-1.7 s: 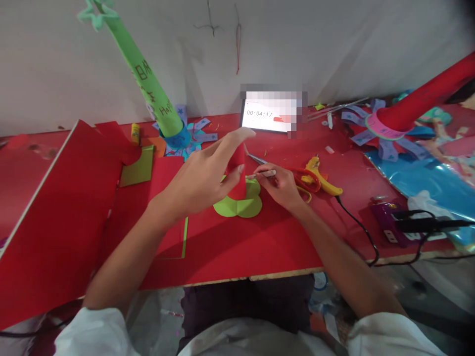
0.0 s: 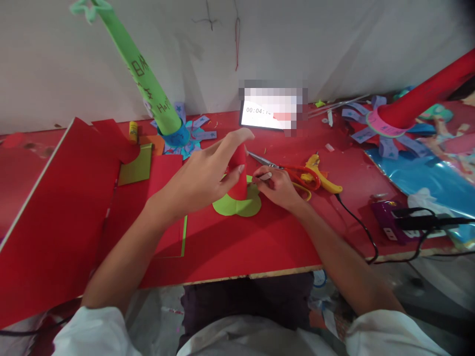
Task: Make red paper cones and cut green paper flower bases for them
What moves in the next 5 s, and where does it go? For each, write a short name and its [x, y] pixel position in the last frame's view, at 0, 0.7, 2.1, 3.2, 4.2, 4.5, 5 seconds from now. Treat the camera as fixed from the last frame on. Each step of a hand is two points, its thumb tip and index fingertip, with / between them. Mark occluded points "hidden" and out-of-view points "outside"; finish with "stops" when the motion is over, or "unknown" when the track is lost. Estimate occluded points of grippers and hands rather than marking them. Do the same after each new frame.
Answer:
red paper cone: [237, 164] [238, 164] [238, 164] [230, 140] [158, 178] stops
green paper flower: [237, 202] [237, 202] [237, 202] [237, 202] [245, 192] stops
white pen: [262, 177] [263, 177] [261, 185] [275, 176] [266, 164] [246, 169] [265, 169]
left hand: [237, 168]/[253, 141] [236, 168]/[254, 141] [236, 168]/[253, 141] [213, 157]/[243, 100] [223, 185]/[230, 169] [220, 194]/[225, 190] [235, 198]/[235, 184]
right hand: [256, 181]/[255, 183] [256, 179]/[255, 182] [255, 188]/[254, 193] [266, 172]/[263, 180] [257, 172]/[254, 173] [243, 191]/[242, 184] [264, 165]/[254, 166]

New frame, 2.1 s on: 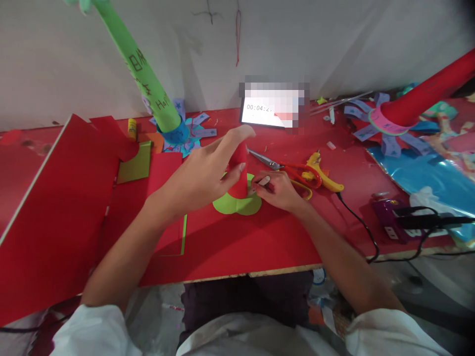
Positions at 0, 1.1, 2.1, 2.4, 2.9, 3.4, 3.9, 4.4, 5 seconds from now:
red paper cone: [238, 162] [230, 137] [157, 176] stops
green paper flower: [237, 200] [237, 200] [245, 190] [240, 193] stops
white pen: [261, 183] [276, 174] [267, 162] [246, 167] [265, 167] [255, 180] [250, 186] stops
left hand: [236, 166]/[254, 139] [213, 154]/[243, 96] [223, 183]/[230, 167] [220, 193]/[225, 189] [235, 196]/[235, 182] stops
right hand: [255, 187]/[255, 191] [267, 170]/[263, 178] [257, 170]/[254, 172] [243, 190]/[243, 182] [265, 163]/[254, 164] [245, 182]/[241, 185] [240, 189]/[242, 189] [238, 190]/[240, 189] [239, 186]/[240, 185]

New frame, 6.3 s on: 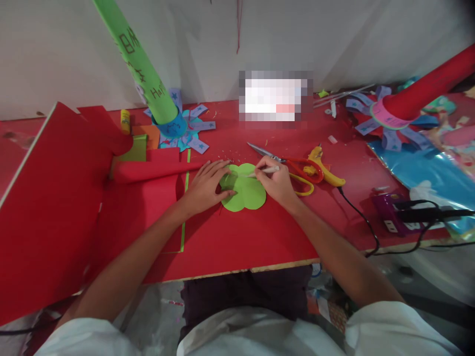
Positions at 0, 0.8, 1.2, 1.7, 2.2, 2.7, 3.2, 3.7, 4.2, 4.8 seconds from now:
green paper flower: [243, 188] [244, 188] [243, 187] [243, 188] [244, 188] [244, 187] [244, 187] [244, 187] [244, 187] [231, 183]
white pen: [263, 171] [267, 172] [267, 173] [258, 172] [261, 170] [265, 171] [267, 171] [267, 171] [268, 168] [258, 153]
left hand: [234, 192]/[232, 175] [234, 192]/[232, 176] [234, 193]/[232, 175] [235, 193]/[236, 173] [234, 193]/[236, 173] [234, 192]/[236, 173] [234, 192]/[236, 173] [234, 192]/[236, 173] [238, 198]/[235, 166] [222, 173]/[217, 156]
right hand: [256, 172]/[258, 175] [260, 174]/[263, 178] [259, 174]/[262, 178] [247, 171]/[248, 173] [253, 169]/[255, 173] [258, 171]/[259, 175] [259, 172]/[260, 176] [259, 172]/[261, 178] [258, 165]/[260, 173] [268, 167]/[249, 161]

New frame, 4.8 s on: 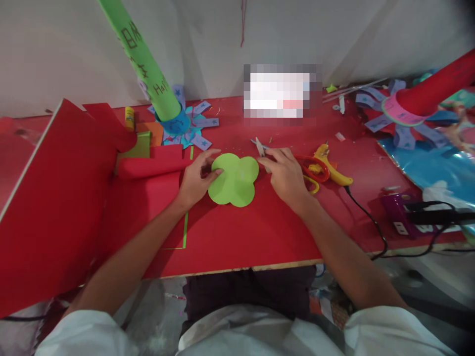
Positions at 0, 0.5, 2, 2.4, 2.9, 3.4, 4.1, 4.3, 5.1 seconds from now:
green paper flower: [233, 180] [233, 172] [238, 165] [239, 170] [235, 165] [241, 180] [241, 182] [242, 189] [240, 170]
white pen: [261, 150] [253, 157] stops
left hand: [224, 171]/[219, 153] [220, 168]/[212, 169] [233, 174]/[218, 148] [233, 176]/[222, 150] [229, 171]/[215, 145] [235, 175]/[230, 170] [238, 177]/[226, 186] [240, 180]/[228, 191] [243, 187]/[234, 189]
right hand: [272, 165]/[252, 158] [248, 170]/[245, 164] [246, 170]/[255, 143] [246, 167]/[252, 170] [235, 177]/[248, 174] [237, 175]/[246, 181] [237, 178]/[245, 182] [241, 173]/[252, 183] [238, 175]/[252, 184]

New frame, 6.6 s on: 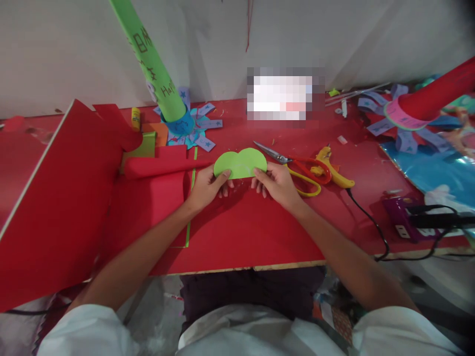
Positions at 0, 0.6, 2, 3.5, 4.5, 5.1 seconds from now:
green paper flower: [240, 164] [238, 162] [217, 64] [244, 91] stops
red and yellow scissors: [290, 162] [286, 161] [265, 154] stops
left hand: [234, 170]/[229, 183] [232, 166]/[224, 178] [211, 78]/[204, 100] [238, 104]/[227, 126] [243, 104]/[228, 129] [238, 100]/[227, 123]
right hand: [251, 168]/[256, 180] [286, 171]/[280, 168] [265, 173]/[255, 180] [266, 178]/[255, 178] [264, 177]/[254, 179] [264, 176]/[259, 183]

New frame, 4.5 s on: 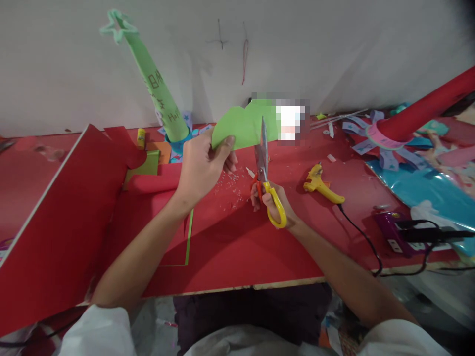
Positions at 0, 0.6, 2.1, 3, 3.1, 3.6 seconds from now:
green paper flower: [245, 126] [243, 124] [245, 132] [243, 134] stops
left hand: [244, 136]/[230, 154] [239, 133]/[229, 150] [241, 134]/[229, 148] [233, 126]/[220, 137] [235, 125]/[222, 136] [253, 147]/[238, 167]

